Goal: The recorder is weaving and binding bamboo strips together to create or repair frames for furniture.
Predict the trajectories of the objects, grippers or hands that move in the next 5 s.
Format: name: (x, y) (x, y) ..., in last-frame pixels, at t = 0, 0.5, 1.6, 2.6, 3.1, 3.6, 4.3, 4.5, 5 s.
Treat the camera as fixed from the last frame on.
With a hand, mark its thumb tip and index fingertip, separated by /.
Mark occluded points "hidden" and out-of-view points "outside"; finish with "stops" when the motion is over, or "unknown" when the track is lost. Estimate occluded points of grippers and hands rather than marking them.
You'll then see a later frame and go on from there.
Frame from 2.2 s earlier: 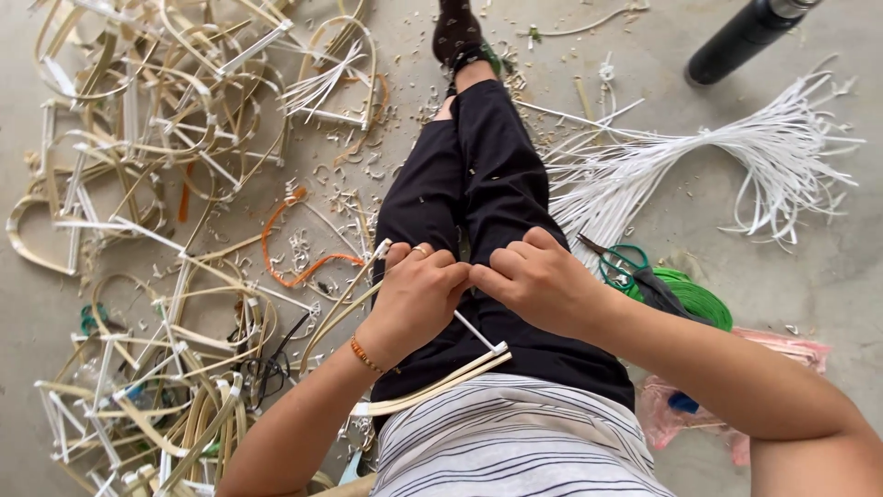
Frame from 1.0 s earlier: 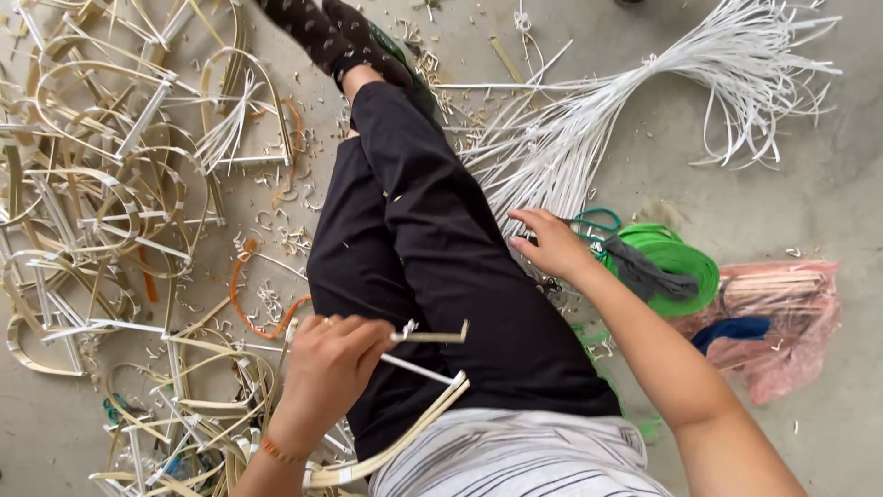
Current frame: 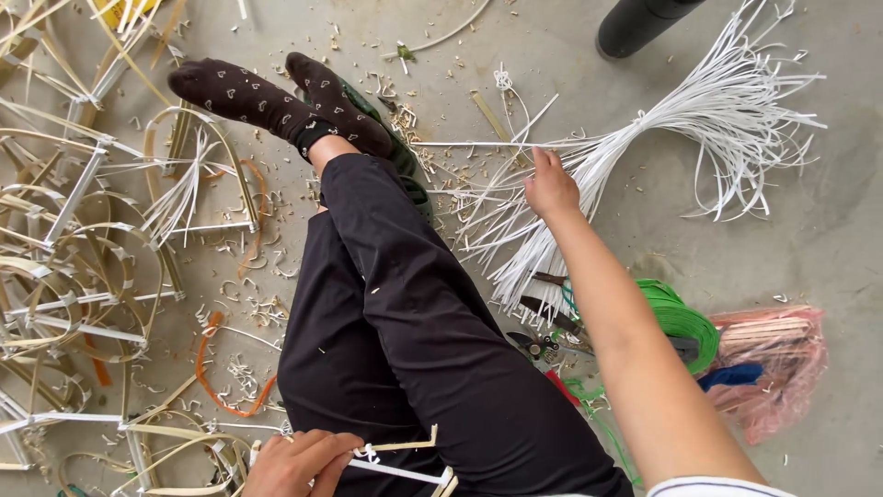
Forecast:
curved bamboo frame with white crossbars: (393, 467) (403, 482) outside (425, 445) (391, 458) (401, 466) (404, 460) (400, 489) outside
single white binding strip: hidden hidden hidden hidden (466, 346) (531, 178) (524, 225) (525, 248) (413, 427)
left hand: (344, 459)/(357, 440) (357, 469)/(364, 455) outside (444, 389)/(436, 368) (398, 394)/(410, 388) (378, 421)/(384, 415) (375, 425)/(380, 415) (378, 458)/(387, 447) outside
right hand: (524, 178)/(533, 153) (574, 233)/(578, 231) (665, 192)/(666, 186) (434, 380)/(437, 370) (479, 349)/(466, 339) (522, 205)/(523, 204) (519, 264)/(526, 262) (520, 283)/(523, 289) (491, 354)/(483, 352)

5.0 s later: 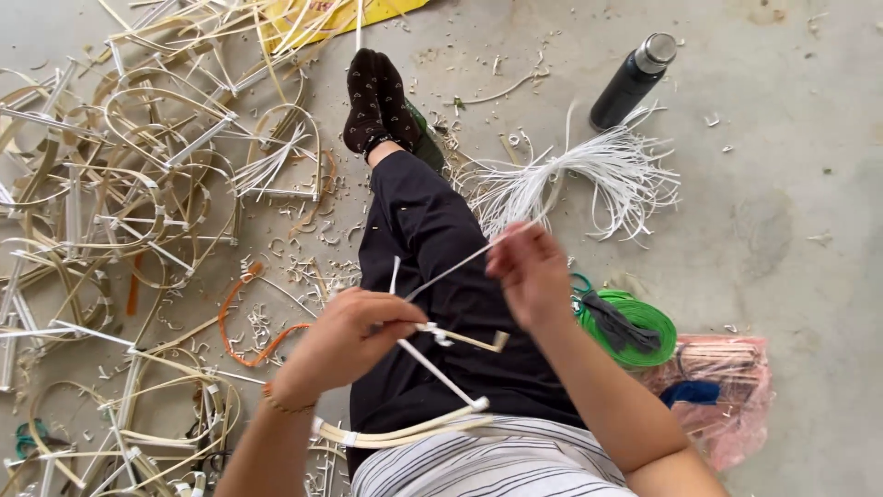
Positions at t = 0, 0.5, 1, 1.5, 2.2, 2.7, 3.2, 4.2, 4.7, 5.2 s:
curved bamboo frame with white crossbars: (414, 362) (391, 388) (353, 393) (380, 410) (368, 432) (364, 426) (363, 426) (368, 432) (365, 403) (358, 417)
single white binding strip: (455, 268) (422, 316) (367, 298) (450, 309) (457, 266) (480, 285) (473, 286) (467, 289) (476, 276) (459, 261)
left hand: (413, 333)/(421, 326) (406, 356)/(423, 350) (428, 371)/(430, 372) (398, 372)/(414, 368) (407, 378)/(415, 367) (411, 376)/(414, 370) (410, 377)/(415, 368) (399, 368)/(412, 350) (413, 379)/(411, 356) (405, 395)/(403, 370)
right hand: (516, 235)/(510, 233) (447, 293)/(445, 291) (400, 308)/(401, 314) (517, 167)/(507, 166) (452, 366)/(438, 360) (449, 372)/(438, 364) (448, 377)/(439, 364) (432, 364)/(415, 366) (430, 393)/(417, 381) (439, 364)/(451, 356)

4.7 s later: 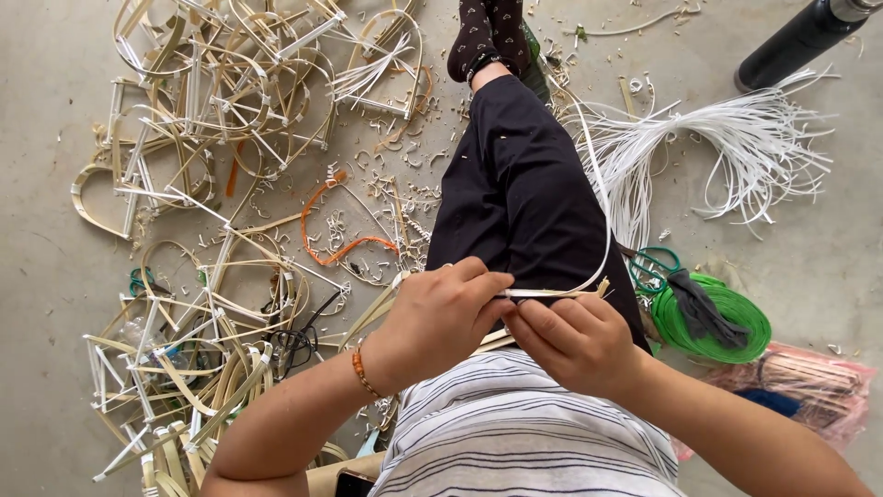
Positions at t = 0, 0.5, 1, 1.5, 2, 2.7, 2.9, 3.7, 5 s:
curved bamboo frame with white crossbars: (455, 318) (451, 326) (450, 325) (461, 327) (459, 328) (461, 324) (462, 327) (450, 340) (444, 341)
single white binding strip: (606, 221) (590, 201) (607, 216) (588, 195) (563, 209) (560, 189) (558, 186) (587, 173) (486, 196)
left hand: (510, 309)/(512, 286) (500, 320)/(504, 296) (502, 324)/(504, 304) (507, 318)/(500, 304) (483, 295)/(486, 284) (513, 327)/(500, 318) (507, 317)/(491, 306) (497, 312)/(504, 314) (488, 302)/(497, 310)
right hand: (520, 327)/(511, 312) (536, 302)/(547, 299) (534, 326)/(498, 255) (538, 321)/(517, 310) (516, 318)/(521, 305) (525, 289)/(512, 284) (528, 315)/(527, 314) (548, 310)/(551, 313) (506, 347)/(507, 308)

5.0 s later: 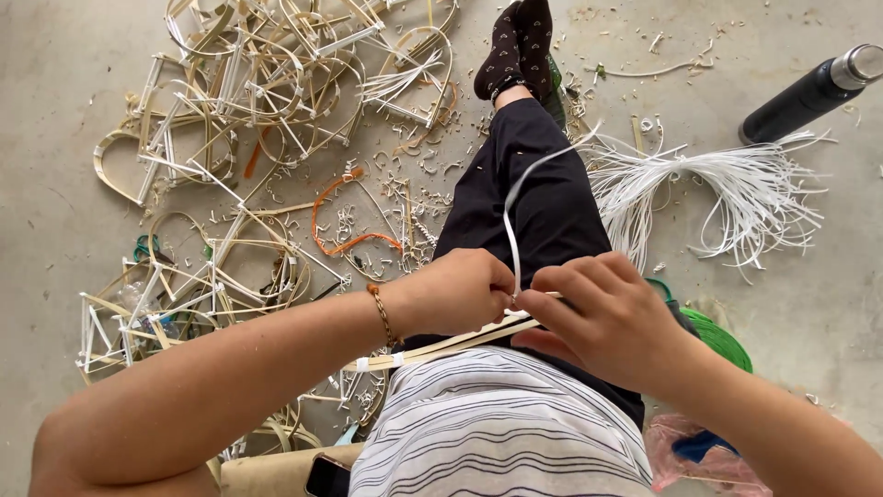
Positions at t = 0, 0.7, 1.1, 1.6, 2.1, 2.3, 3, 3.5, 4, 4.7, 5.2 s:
curved bamboo frame with white crossbars: (455, 334) (472, 323) (468, 327) (468, 331) (458, 332) (455, 319) (466, 305) (486, 302) (485, 293) (463, 302) (444, 308)
single white binding strip: (510, 200) (506, 205) (508, 203) (521, 198) (496, 179) (578, 169) (534, 282) (578, 248) (567, 240) (554, 215) (543, 215)
green-handled scissors: (660, 290) (660, 290) (660, 290) (660, 290) (660, 290) (660, 290) (660, 290) (660, 290) (624, 330) (612, 283) (579, 278)
left hand: (500, 303)/(507, 314) (523, 297)/(522, 307) (529, 293)/(526, 312) (527, 294)/(531, 302) (528, 305)/(525, 304) (518, 279)/(518, 283) (512, 237)/(503, 239) (505, 246)/(499, 240) (494, 257)/(490, 246) (519, 250)/(512, 244) (511, 251)/(500, 250)
right hand: (517, 342)/(523, 303) (546, 306)/(546, 293) (536, 316)/(537, 300) (535, 297)/(557, 285) (529, 267)/(517, 255) (559, 312)/(554, 300) (603, 369)/(583, 348) (628, 349)/(628, 351) (625, 349)/(624, 348) (592, 344)/(622, 309) (577, 315)/(632, 300)

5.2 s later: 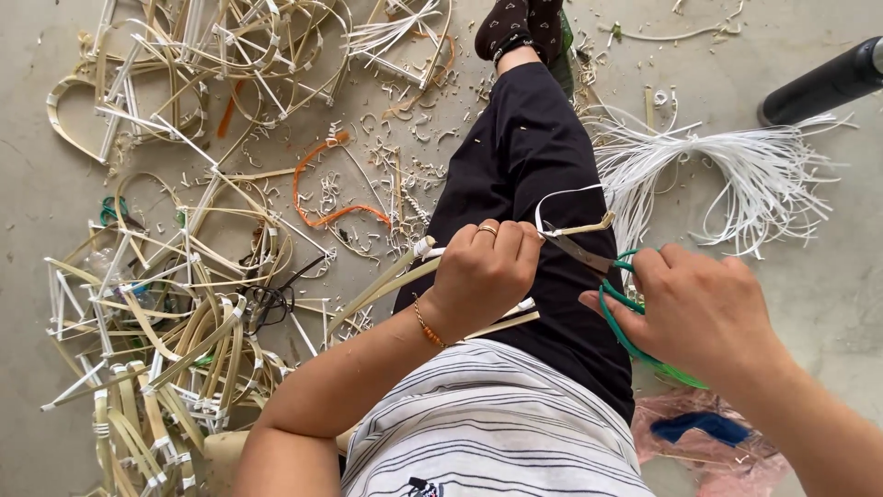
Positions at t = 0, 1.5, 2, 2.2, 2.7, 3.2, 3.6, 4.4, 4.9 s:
single white binding strip: (566, 192) (640, 310) (552, 315) (612, 238) (654, 286) (669, 275) (641, 246) (658, 294) (623, 225)
green-handled scissors: (610, 279) (656, 256) stops
left hand: (526, 231)/(514, 230) (515, 286)/(519, 276) (516, 290)/(504, 288) (540, 307)/(538, 299) (539, 315)/(534, 308) (536, 324)/(529, 316) (522, 358)/(508, 344) (530, 320)/(521, 316) (530, 331)/(517, 325)
right hand: (591, 303)/(654, 290) (539, 361)/(551, 359) (578, 340)/(574, 333) (542, 325)/(543, 331) (541, 336)/(540, 336) (550, 321)/(537, 319) (540, 326)/(556, 347) (536, 363)/(512, 354) (553, 305)/(549, 313)

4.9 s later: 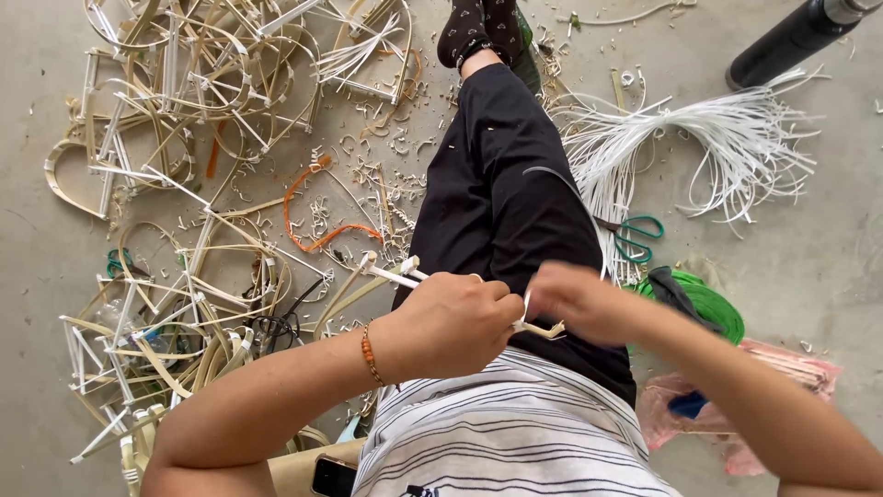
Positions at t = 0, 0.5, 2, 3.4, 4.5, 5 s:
curved bamboo frame with white crossbars: (414, 293) (408, 289) (412, 289) (443, 268) (436, 280) (440, 249)
single white binding strip: (586, 214) (526, 288) (529, 336) (481, 133) (439, 223) (437, 201)
left hand: (510, 332)/(498, 328) (508, 331)/(491, 324) (510, 352)/(500, 345) (506, 209)/(507, 206) (507, 261)/(513, 248) (487, 247)/(489, 237)
right hand: (535, 301)/(534, 310) (541, 285)/(539, 290) (533, 336)/(554, 351) (517, 290)/(508, 297) (523, 268)/(509, 265) (499, 282)/(488, 258)

